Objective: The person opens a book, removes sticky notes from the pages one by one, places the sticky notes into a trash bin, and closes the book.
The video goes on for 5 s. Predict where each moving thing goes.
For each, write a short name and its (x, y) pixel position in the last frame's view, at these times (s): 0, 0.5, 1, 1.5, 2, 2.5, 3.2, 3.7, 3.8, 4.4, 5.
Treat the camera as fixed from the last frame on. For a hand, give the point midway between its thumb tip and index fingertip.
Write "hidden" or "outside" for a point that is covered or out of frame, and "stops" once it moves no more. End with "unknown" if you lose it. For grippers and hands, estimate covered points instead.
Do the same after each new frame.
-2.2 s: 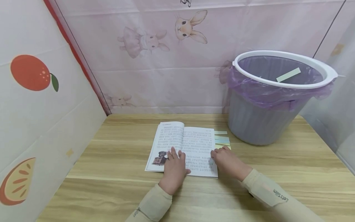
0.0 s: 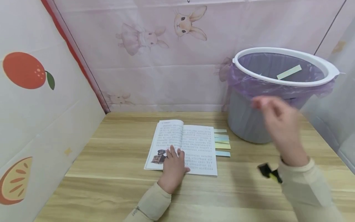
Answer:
left hand: (182, 160) (182, 160) (182, 160) (183, 161) (176, 155) (157, 142) (179, 154) (185, 159) stops

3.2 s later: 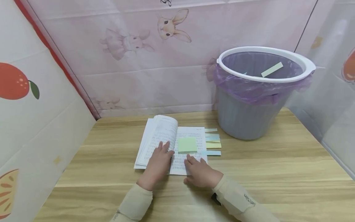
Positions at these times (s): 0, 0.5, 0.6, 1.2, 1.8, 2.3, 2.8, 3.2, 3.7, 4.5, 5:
green square sticky note: (187, 145) (187, 145) (187, 145) (187, 145) (187, 145) (184, 145) (184, 142) (185, 140) (191, 133) (201, 95) (244, 70)
left hand: (169, 156) (176, 161) stops
right hand: (182, 171) (188, 161) (194, 155) (194, 154) (202, 156) (188, 148) (187, 143) (190, 141) (196, 136) (211, 101) (246, 78)

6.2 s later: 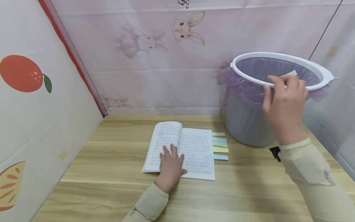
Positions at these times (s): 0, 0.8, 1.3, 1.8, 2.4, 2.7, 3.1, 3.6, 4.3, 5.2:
light blue sticky strip: (219, 157) hidden hidden hidden hidden hidden (261, 78) (272, 77) (274, 79) hidden
right hand: (261, 85) (205, 160) (209, 155) (210, 155) (211, 152) (213, 145) (260, 84) (274, 76) (275, 81) (206, 140)

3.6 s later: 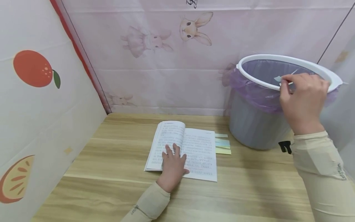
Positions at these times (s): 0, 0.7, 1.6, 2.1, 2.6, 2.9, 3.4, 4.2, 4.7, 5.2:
right hand: (281, 78) (282, 83) (210, 141) (203, 159) (206, 157) (207, 155) (207, 155) (209, 144) (190, 147) (188, 170)

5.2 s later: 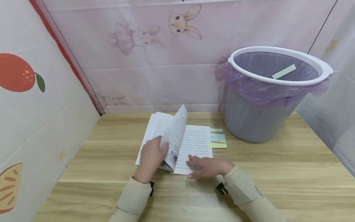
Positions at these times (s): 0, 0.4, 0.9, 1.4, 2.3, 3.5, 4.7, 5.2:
yellow sticky strip: (217, 146) (217, 146) (217, 146) hidden hidden (213, 143) (274, 72) hidden
left hand: (163, 144) (154, 143) (179, 157) (182, 165) stops
right hand: (185, 168) (185, 168) (185, 168) (200, 147) (208, 145) (210, 141) (277, 71) (231, 106)

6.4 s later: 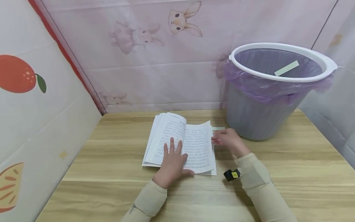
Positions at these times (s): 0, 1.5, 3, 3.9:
green square sticky note: hidden (197, 150) (197, 150) (192, 145)
left hand: (187, 166) (149, 138) (183, 161) (183, 161)
right hand: (211, 135) (196, 158) (190, 157) (193, 147)

